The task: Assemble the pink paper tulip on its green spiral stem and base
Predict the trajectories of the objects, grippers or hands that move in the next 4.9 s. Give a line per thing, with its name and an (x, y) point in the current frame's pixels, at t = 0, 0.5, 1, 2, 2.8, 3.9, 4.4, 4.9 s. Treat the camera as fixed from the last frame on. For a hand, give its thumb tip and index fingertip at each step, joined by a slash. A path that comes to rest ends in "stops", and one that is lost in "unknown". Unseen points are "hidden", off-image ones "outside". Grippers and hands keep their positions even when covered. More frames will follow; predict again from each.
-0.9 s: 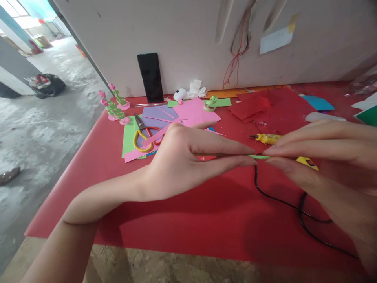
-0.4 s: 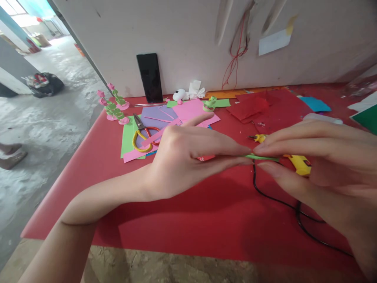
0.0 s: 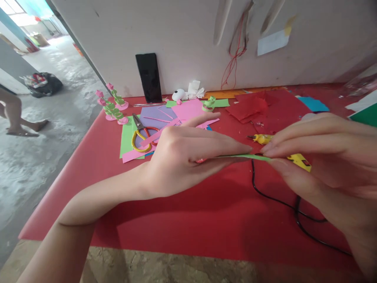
narrow green paper strip: (252, 156) (254, 165) (255, 164) (255, 163) (265, 158) hidden hidden hidden
left hand: (240, 157)/(254, 164) (241, 164)/(256, 172) (258, 176)/(264, 177) (249, 167)/(258, 167) (242, 156)/(255, 164) (229, 191)/(244, 202) (202, 181)/(200, 195) unknown
right hand: (261, 158)/(264, 159) (263, 166)/(254, 160) (266, 162)/(257, 163) (260, 170)/(251, 162) unknown

